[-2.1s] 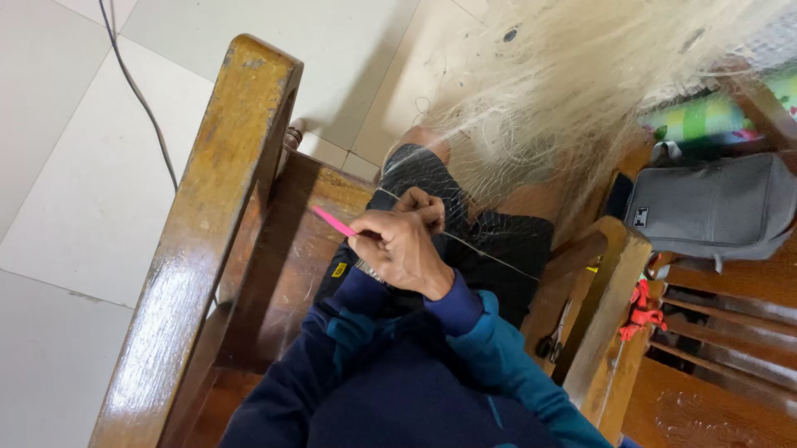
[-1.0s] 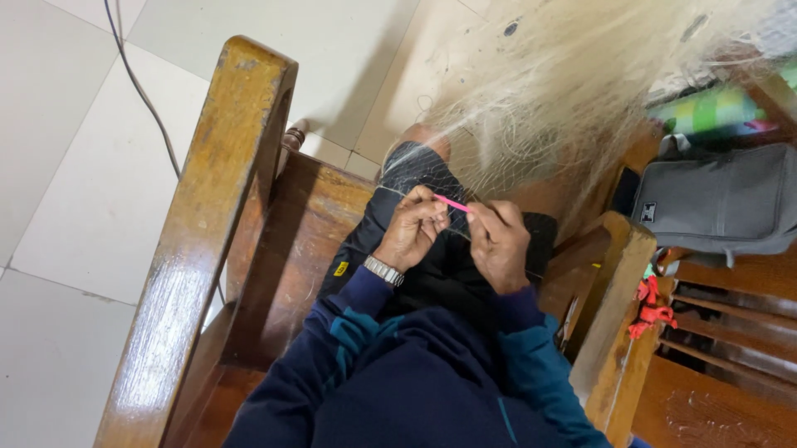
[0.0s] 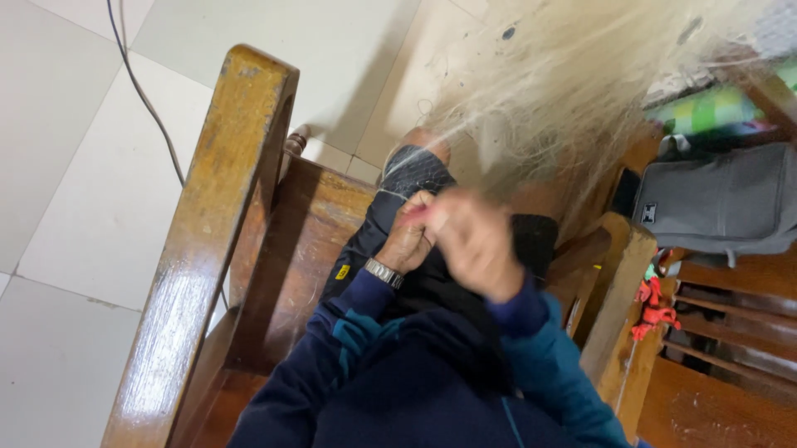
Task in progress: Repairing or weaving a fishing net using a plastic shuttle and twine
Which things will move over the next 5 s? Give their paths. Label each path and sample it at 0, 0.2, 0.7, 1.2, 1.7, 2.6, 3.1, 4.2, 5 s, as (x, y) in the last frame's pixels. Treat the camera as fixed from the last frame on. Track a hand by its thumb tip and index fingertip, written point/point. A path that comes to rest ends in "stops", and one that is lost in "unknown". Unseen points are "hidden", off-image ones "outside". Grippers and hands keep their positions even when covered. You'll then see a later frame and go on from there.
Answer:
pink plastic netting shuttle: (430, 214) (373, 290) (359, 298) (352, 270) (496, 215) (448, 221) (435, 159) (533, 217) (539, 214)
right hand: (435, 209)/(426, 202) (381, 289)/(363, 283) (368, 296)/(353, 292) (357, 267)/(347, 267) (495, 221)/(487, 214) (432, 220)/(431, 209) (439, 146)/(438, 136) (535, 205)/(548, 206) (535, 217)/(540, 212)

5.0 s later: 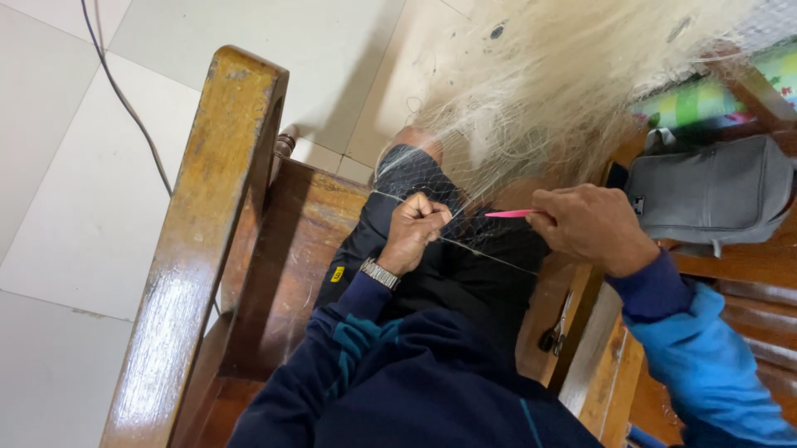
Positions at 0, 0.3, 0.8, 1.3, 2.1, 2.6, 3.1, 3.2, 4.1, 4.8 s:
pink plastic netting shuttle: (536, 213) (529, 210) (531, 218) (537, 201) (535, 203) (535, 214) (590, 170) (622, 153) (493, 203) (442, 202)
right hand: (532, 216)/(537, 211) (518, 211)/(547, 220) (528, 217)/(553, 225) (540, 198)/(547, 204) (549, 213)/(530, 207) (529, 214)/(550, 220) (579, 171)/(573, 182) (624, 156)/(603, 148) (491, 204)/(488, 207) (450, 210)/(438, 196)

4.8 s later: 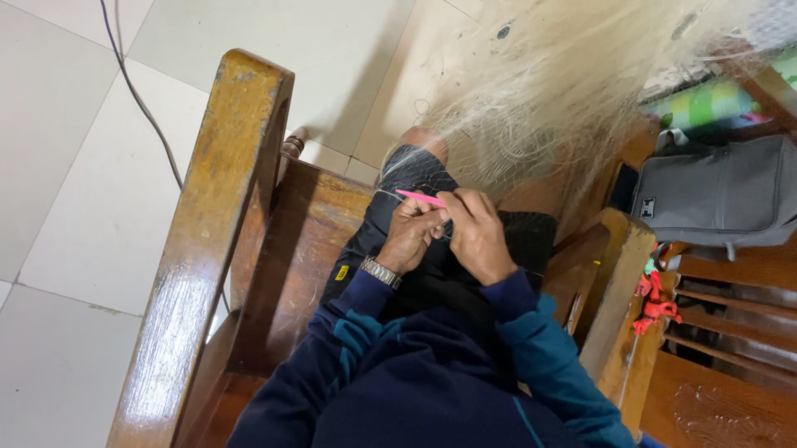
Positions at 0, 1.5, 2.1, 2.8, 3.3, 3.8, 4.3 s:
pink plastic netting shuttle: (442, 203) (564, 59) (556, 54) (510, 47) (300, 236) (484, 200) (486, 207)
right hand: (450, 210)/(438, 196) (580, 31)/(578, 51) (576, 25)/(574, 41) (534, 10)/(531, 5) (297, 256)/(291, 255) (491, 202)/(484, 200) (489, 211)/(483, 204)

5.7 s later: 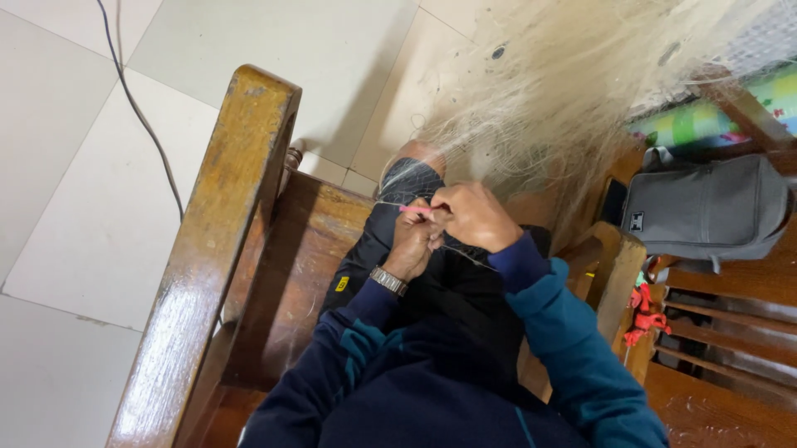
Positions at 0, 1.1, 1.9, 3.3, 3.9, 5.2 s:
pink plastic netting shuttle: (436, 213) (469, 218) (336, 362) (505, 169) (484, 218) (356, 368)
right hand: (435, 210)/(433, 212) (462, 219)/(454, 216) (343, 360)/(323, 356) (508, 168)/(498, 165) (485, 220)/(478, 212) (366, 361)/(352, 360)

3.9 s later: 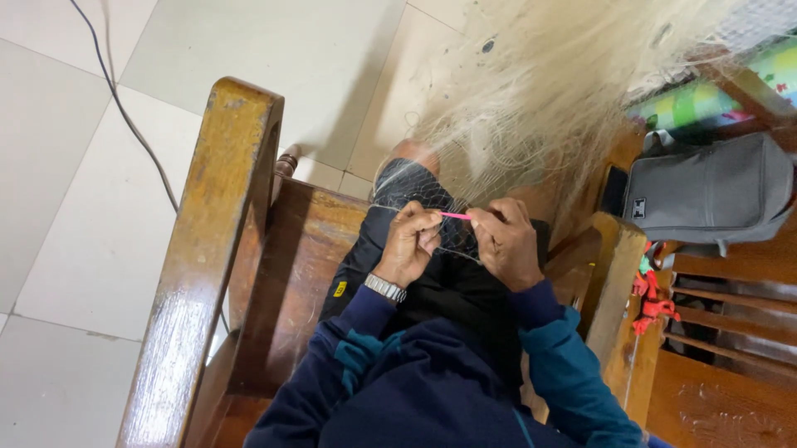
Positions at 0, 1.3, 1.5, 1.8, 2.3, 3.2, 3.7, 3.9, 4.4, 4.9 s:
pink plastic netting shuttle: (476, 218) (338, 383) (324, 355) (290, 326) (284, 323) (333, 294) (478, 215) (479, 213) (430, 214) (368, 261)
left hand: (440, 218)/(418, 225) (439, 230)/(417, 235) (434, 233)/(421, 234) (433, 232)/(429, 222) (419, 226)/(428, 228) (420, 221)/(424, 220) (424, 215)/(425, 214) (425, 215)/(426, 213) (432, 217)/(429, 213) (428, 221)/(428, 216)
right hand: (477, 220)/(469, 212) (347, 376)/(334, 374) (342, 345)/(325, 344) (290, 327)/(274, 325) (287, 312)/(267, 328) (332, 288)/(346, 303) (485, 223)/(472, 214) (480, 219)/(472, 212) (435, 216)/(427, 212) (365, 262)/(365, 259)

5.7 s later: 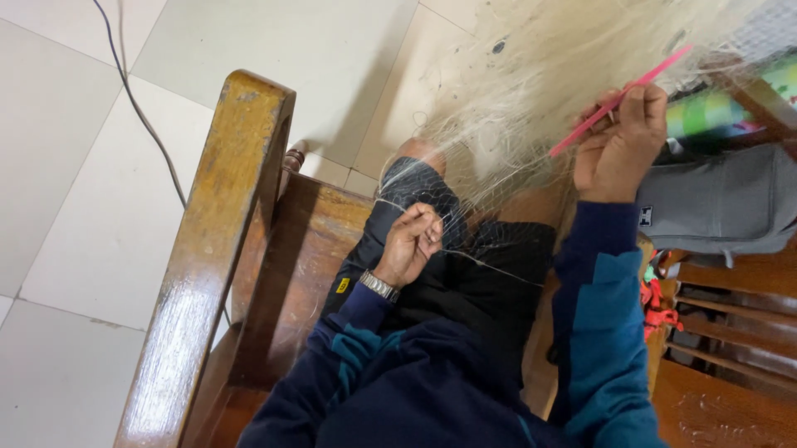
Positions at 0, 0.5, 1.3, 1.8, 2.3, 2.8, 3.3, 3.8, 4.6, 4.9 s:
pink plastic netting shuttle: (620, 100) (541, 150) (480, 197) (444, 194) (412, 210) (433, 238) (340, 261) (315, 279) (315, 273) (304, 265)
left hand: (432, 215)/(428, 222) (431, 206)/(435, 201) (431, 206)/(435, 205) (431, 209)/(434, 207) (422, 200)/(421, 192) (430, 214)/(435, 210) (427, 211)/(430, 210) (427, 213)/(425, 215) (434, 220)/(434, 218) (441, 221)/(433, 217)
right hand: (636, 87)/(628, 95) (546, 151)/(538, 149) (475, 195)/(470, 195) (452, 198)/(432, 179) (400, 228)/(396, 224) (418, 260)/(417, 262) (323, 267)/(299, 260) (304, 280)/(280, 284) (303, 274)/(278, 277) (286, 264)/(263, 257)

